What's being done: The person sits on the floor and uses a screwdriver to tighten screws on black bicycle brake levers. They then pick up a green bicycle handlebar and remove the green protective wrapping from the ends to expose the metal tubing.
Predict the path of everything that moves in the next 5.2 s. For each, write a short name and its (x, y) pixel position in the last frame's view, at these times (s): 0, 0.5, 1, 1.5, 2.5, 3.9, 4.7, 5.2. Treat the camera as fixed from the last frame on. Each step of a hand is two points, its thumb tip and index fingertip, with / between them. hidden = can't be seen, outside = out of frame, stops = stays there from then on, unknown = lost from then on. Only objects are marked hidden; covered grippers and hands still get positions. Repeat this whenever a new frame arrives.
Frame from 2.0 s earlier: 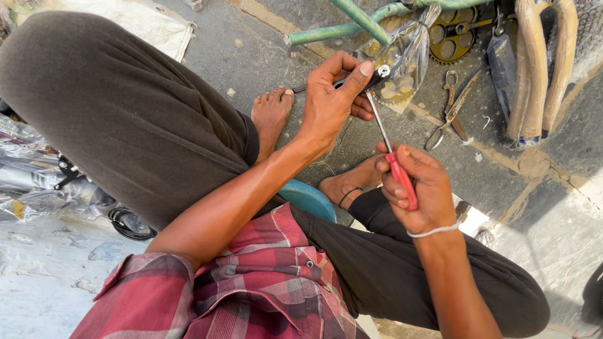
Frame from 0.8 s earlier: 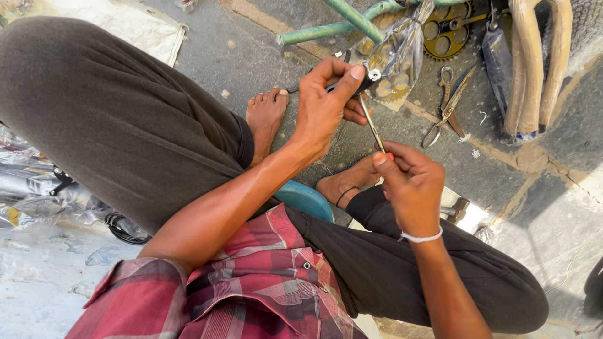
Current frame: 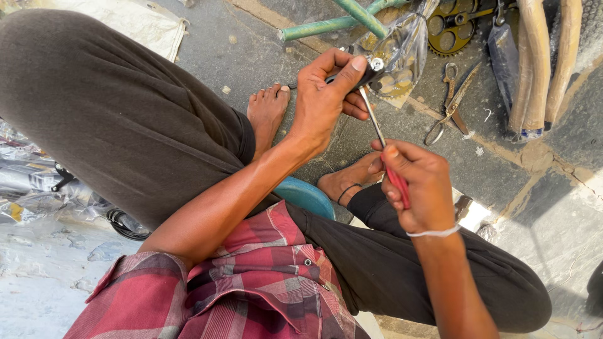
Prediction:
red-handled screwdriver: (385, 149) (390, 151) (386, 150) (390, 147) (387, 144) (389, 147) (388, 140) (388, 137)
black brake lever: (365, 73) (365, 69) (371, 71) (368, 67) (368, 65) (367, 69) (351, 66) (352, 71)
left hand: (358, 63)/(362, 72) (355, 59)/(360, 71) (359, 61)/(366, 68) (355, 57)/(360, 68) (356, 54)/(360, 64) (359, 56)/(361, 68) (341, 50)/(345, 63) (346, 57)/(347, 67)
right hand: (390, 149)/(375, 147) (378, 155)/(385, 142) (391, 153)/(382, 146) (385, 148)/(392, 140) (381, 148)/(397, 141) (380, 149)/(390, 139) (387, 152)/(393, 131) (388, 164)/(393, 139)

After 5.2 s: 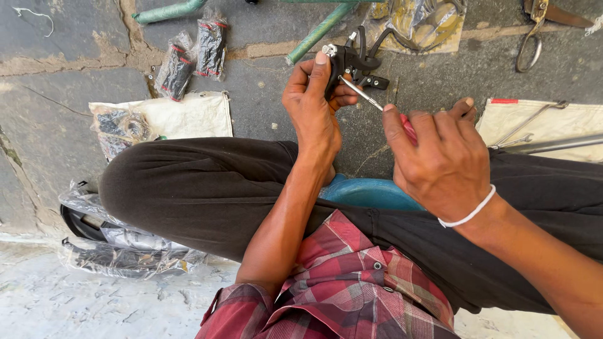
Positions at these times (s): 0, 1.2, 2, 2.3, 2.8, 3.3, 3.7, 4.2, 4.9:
right hand: (409, 142)/(397, 116) (398, 134)/(406, 122) (389, 134)/(394, 128) (392, 136)/(399, 123) (388, 135)/(399, 112) (387, 133)/(398, 109) (390, 135)/(396, 113) (392, 137)/(397, 120) (395, 130)/(387, 126)

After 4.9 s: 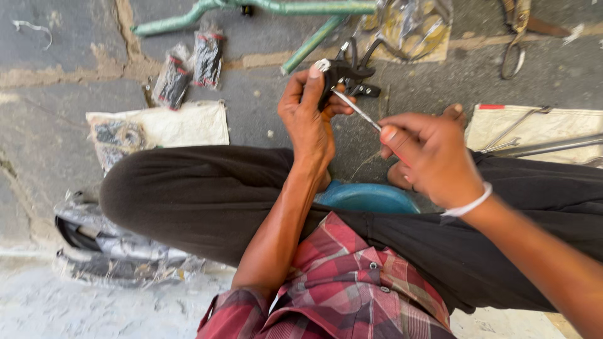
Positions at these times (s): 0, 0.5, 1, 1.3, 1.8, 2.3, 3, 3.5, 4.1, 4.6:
red-handled screwdriver: (383, 131) (386, 135) (388, 132) (385, 131) (385, 141) (445, 105) (422, 111) (475, 91) (488, 103) (408, 164)
black brake lever: (331, 79) (331, 81) (330, 76) (327, 75) (333, 80) (402, 124) (382, 121) (348, 71) (361, 79) (347, 83)
left hand: (313, 70)/(326, 74) (317, 73)/(330, 76) (312, 71)/(325, 75) (311, 69)/(324, 75) (319, 73)/(332, 79) (373, 107)/(380, 101) (350, 102)/(370, 98) (324, 77)/(360, 94) (335, 81)/(369, 102) (323, 77)/(350, 98)
right hand: (386, 136)/(378, 132) (386, 141)/(386, 129) (383, 145)/(389, 128) (382, 144)/(387, 123) (398, 128)/(381, 132) (422, 123)/(414, 94) (396, 120)/(395, 99) (430, 92)/(458, 66) (442, 111)/(463, 91) (381, 153)/(402, 155)

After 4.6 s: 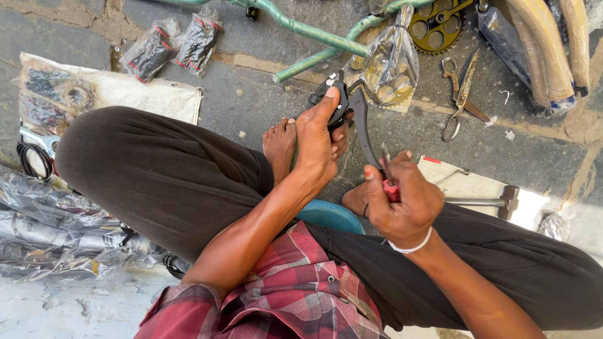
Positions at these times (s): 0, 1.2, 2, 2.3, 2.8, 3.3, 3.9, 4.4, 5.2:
red-handled screwdriver: (389, 181) (410, 169) (490, 156) (503, 175) (518, 190) (469, 260) (510, 193) (515, 129) (584, 161)
black brake lever: (351, 102) (360, 112) (398, 145) (395, 147) (403, 159) (401, 160) (394, 119) (435, 198) (336, 137)
left hand: (330, 91)/(345, 117) (342, 99)/(357, 125) (376, 131)/(386, 171) (374, 136)/(385, 173) (378, 146)/(392, 188) (367, 141)/(385, 181) (352, 126)/(378, 152) (385, 196)/(359, 162) (345, 140)/(326, 142)
right hand: (368, 167)/(385, 172) (379, 165)/(389, 148) (478, 155)/(455, 139) (487, 172)/(468, 160) (527, 191)/(489, 180) (431, 239)/(430, 211) (499, 182)/(480, 165) (495, 126)/(481, 111) outside

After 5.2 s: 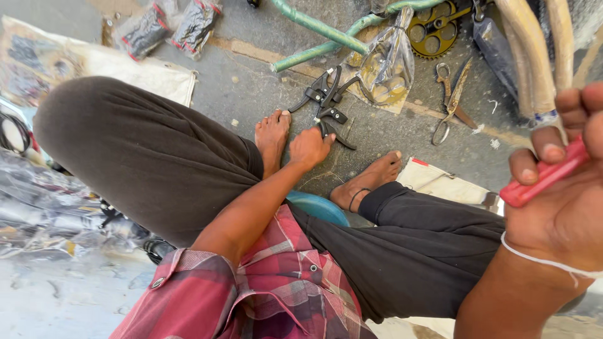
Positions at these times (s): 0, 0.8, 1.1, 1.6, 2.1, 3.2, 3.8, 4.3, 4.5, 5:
red-handled screwdriver: (565, 162) (461, 123) (453, 130) (420, 135) (388, 132) (367, 139) (368, 141) (370, 141) (367, 142) (370, 146)
black brake lever: (330, 132) (330, 146) stops
black brake lever: (327, 107) (359, 105) (391, 163) (414, 157) (353, 66) (346, 67) (344, 69) (345, 68) (346, 70) (351, 73)
left hand: (338, 135)/(319, 135) (377, 119)/(372, 103) (403, 144)/(397, 160) (391, 161)/(402, 120) (342, 77)/(340, 62) (325, 65)/(330, 68) (332, 67)/(333, 71) (329, 68)/(331, 69) (330, 68)/(332, 71) (334, 71)/(338, 73)
right hand: (600, 130)/(588, 120) (431, 131)/(439, 116) (428, 147)/(424, 137) (435, 129)/(414, 136) (374, 142)/(386, 118) (360, 149)/(366, 126) (373, 137)/(361, 131) (363, 145)/(375, 127) (374, 137)/(361, 135) (375, 141)/(359, 142)

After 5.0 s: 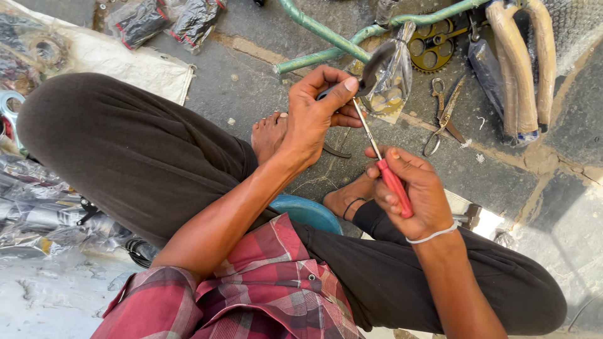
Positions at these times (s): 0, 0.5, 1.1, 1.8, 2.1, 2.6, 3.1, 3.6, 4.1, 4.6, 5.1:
red-handled screwdriver: (381, 159) (379, 164) (378, 155) (377, 159) (372, 157) (369, 162) (494, 165) outside (447, 121) (402, 113) (417, 112)
black brake lever: (361, 84) (362, 87) (358, 79) (357, 81) (357, 80) (356, 93) (372, 103) (352, 147) (349, 156) stops
black brake lever: (319, 99) (319, 99) (319, 99) (319, 99) (319, 99) (319, 99) (319, 99) (319, 99) (331, 96) (364, 122) (374, 120)
left hand: (350, 82)/(352, 84) (352, 86)/(354, 87) (347, 77)/(348, 81) (345, 81)/(346, 83) (351, 84)/(351, 85) (343, 93)/(344, 97) (375, 106)/(367, 100) (363, 138)/(350, 128) (355, 109)/(336, 105) (377, 140)/(369, 141) (373, 129)/(358, 146)
right hand: (387, 154)/(369, 154) (384, 159)/(366, 152) (371, 163)/(382, 144) (369, 163)/(374, 148) (367, 168)/(378, 150) (374, 165)/(364, 163) (480, 184)/(488, 161) outside (431, 124)/(434, 118) (394, 105)/(395, 116) (397, 105)/(402, 114)

